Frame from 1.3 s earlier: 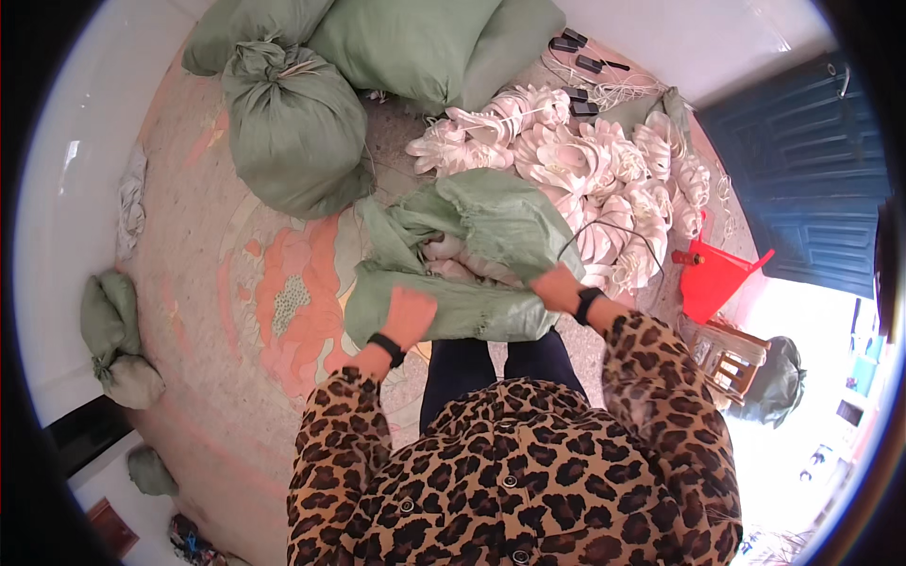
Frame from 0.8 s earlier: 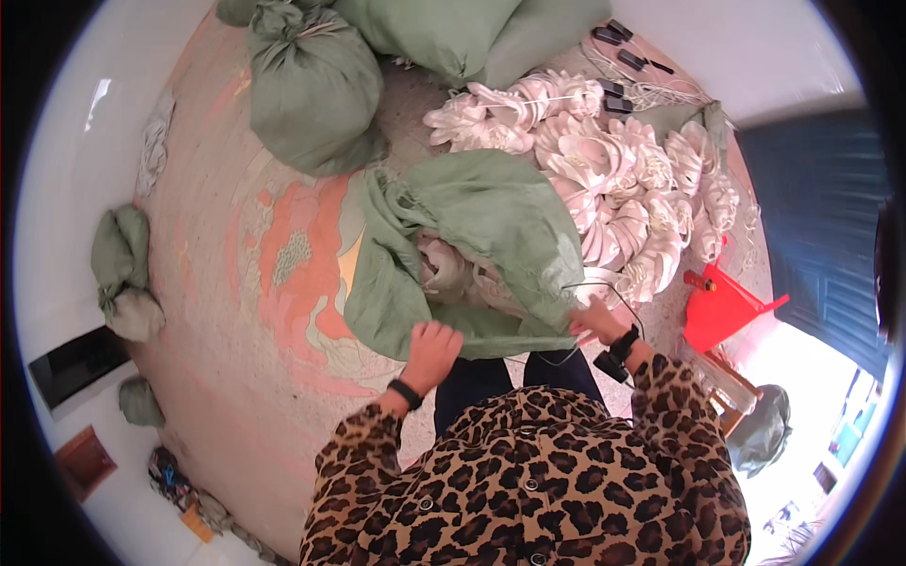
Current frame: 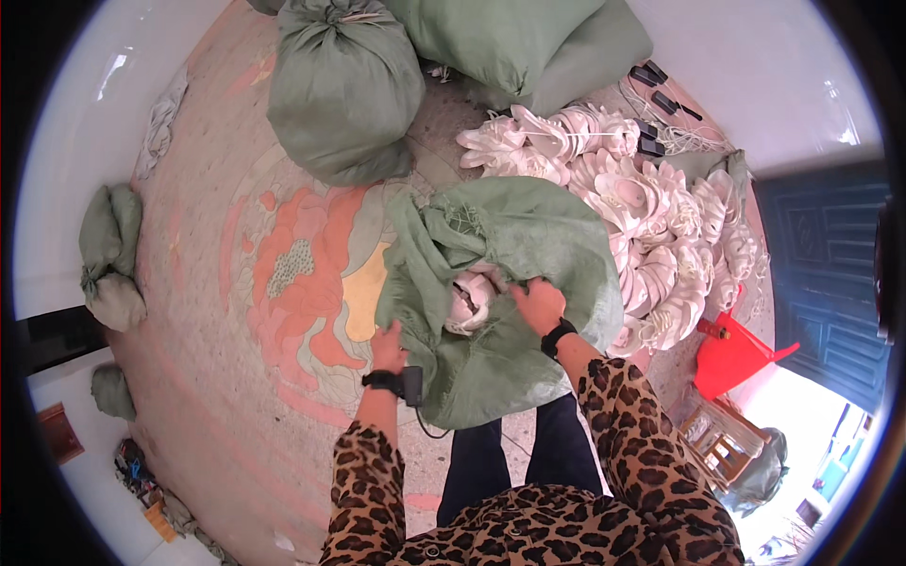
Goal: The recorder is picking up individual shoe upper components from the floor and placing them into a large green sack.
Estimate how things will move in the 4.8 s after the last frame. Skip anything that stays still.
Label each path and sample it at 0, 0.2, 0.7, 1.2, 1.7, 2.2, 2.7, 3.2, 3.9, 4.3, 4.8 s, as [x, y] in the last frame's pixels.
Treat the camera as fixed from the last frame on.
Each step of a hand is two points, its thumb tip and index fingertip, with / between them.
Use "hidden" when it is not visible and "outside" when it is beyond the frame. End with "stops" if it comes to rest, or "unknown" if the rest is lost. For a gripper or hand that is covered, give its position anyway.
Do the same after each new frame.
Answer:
open green woven sack: [495, 300] [497, 297] [469, 285] [486, 282] [537, 281] [568, 276] [561, 277] [531, 289] [542, 288] [541, 300] [542, 301]
left hand: [407, 325]/[398, 321] [365, 325]/[382, 313] [332, 371]/[315, 361] [479, 294]/[474, 256] [506, 245]/[522, 228] [546, 165]/[548, 149] [473, 334]/[474, 328] [417, 322]/[391, 312] [336, 356]/[324, 348] [418, 265]/[411, 260] [444, 303]/[435, 301]
right hand: [515, 290]/[535, 283] [527, 276]/[537, 271] [512, 267]/[523, 263] [552, 276]/[541, 271] [629, 325]/[608, 314] [675, 302]/[672, 296] [670, 308]/[667, 296] [675, 323]/[679, 322] [643, 344]/[641, 326] [622, 383]/[616, 380] [654, 336]/[652, 338]

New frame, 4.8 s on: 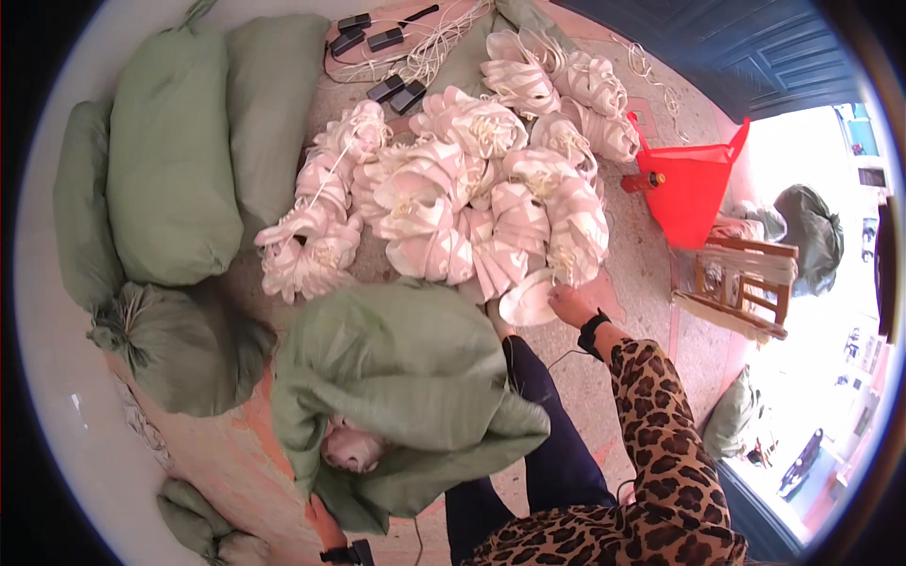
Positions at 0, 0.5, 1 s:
pale pink shoe upper: hidden [562, 227] [602, 241]
left hand: [315, 496]/[317, 489] [336, 486]/[329, 490] [320, 490]/[322, 489]
right hand: [550, 298]/[552, 296] [563, 231]/[572, 207] [595, 268]/[601, 254]

